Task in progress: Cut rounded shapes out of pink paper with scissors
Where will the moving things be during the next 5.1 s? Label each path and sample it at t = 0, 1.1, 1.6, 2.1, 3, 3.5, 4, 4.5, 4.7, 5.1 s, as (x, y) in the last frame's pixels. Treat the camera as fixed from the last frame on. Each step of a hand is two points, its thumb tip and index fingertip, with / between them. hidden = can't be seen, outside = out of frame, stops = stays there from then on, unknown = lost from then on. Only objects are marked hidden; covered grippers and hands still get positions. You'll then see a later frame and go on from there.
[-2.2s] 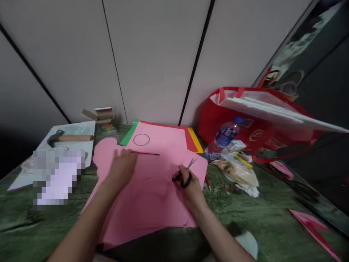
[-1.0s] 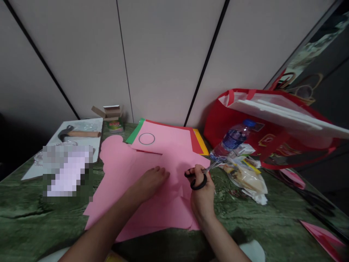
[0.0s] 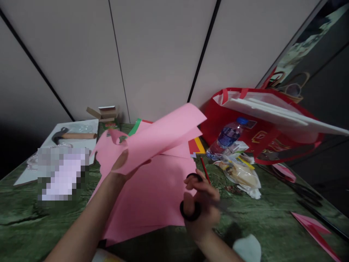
black-handled scissors: (200, 199) (173, 184) (176, 183) (179, 181) (181, 180) (182, 179) stops
pink paper sheet with a round cut-out: hidden (159, 144) (161, 152) (163, 150) stops
right hand: (185, 189)/(192, 189) (160, 189)/(161, 179) (164, 184)/(169, 178) (166, 181)/(172, 178) (169, 180)/(173, 171) (168, 179)/(173, 170) (169, 178)/(174, 171) (170, 177)/(174, 167) (171, 176)/(175, 167) (173, 175)/(176, 170)

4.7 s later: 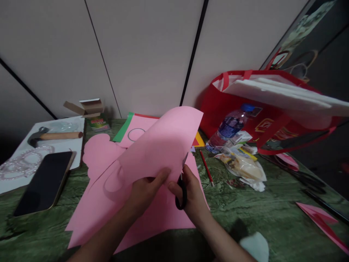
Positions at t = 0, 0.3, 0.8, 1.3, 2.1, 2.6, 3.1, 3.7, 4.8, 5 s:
left hand: (168, 169)/(166, 182) (168, 170)/(166, 184) (168, 170)/(167, 185) (169, 170)/(168, 183) (168, 169)/(165, 176) (168, 168)/(165, 176) (168, 169)/(162, 179) (165, 168)/(160, 174) (166, 168)/(164, 171) (167, 170)/(161, 179)
right hand: (166, 181)/(171, 168) (168, 180)/(172, 171) (166, 181)/(172, 171) (168, 181)/(172, 168) (169, 181)/(174, 171) (168, 180)/(174, 173) (170, 179)/(173, 175) (166, 184)/(173, 170) (166, 184)/(174, 174) (166, 182)/(175, 175)

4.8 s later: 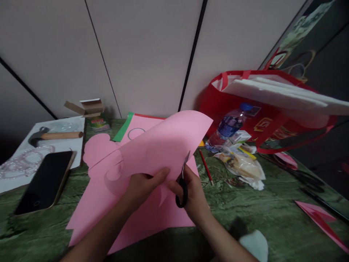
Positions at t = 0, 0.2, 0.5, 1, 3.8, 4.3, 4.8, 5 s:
pink paper sheet with a round cut-out: (160, 150) (160, 150) (159, 151) (158, 152) hidden (151, 169) stops
left hand: (166, 167)/(163, 170) (167, 168)/(161, 177) (166, 168)/(161, 172) (164, 169)/(158, 174) unknown
right hand: (165, 182)/(174, 173) (166, 180)/(174, 173) (167, 178)/(172, 176) (167, 180)/(170, 176) (163, 185)/(166, 184) (163, 182)/(168, 182) stops

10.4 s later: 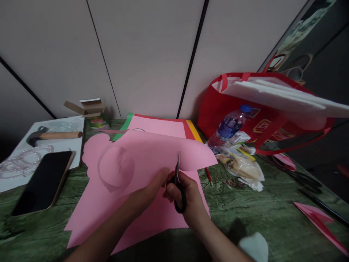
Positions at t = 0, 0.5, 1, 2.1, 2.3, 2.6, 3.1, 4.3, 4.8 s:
black-handled scissors: (178, 182) (179, 182) (178, 183) (175, 186) (172, 187) (175, 187) stops
left hand: (168, 168)/(170, 195) (165, 167)/(165, 193) (162, 169)/(154, 185) (164, 163)/(169, 164) (162, 163)/(166, 171) (166, 169)/(166, 188) (168, 171)/(170, 185) (168, 171)/(168, 190) (167, 170)/(163, 198)
right hand: (163, 186)/(168, 184) (165, 187)/(169, 184) (165, 186)/(167, 184) (158, 192)/(165, 192) (155, 194)/(162, 193) (157, 195)/(166, 188) (159, 195)/(172, 190) stops

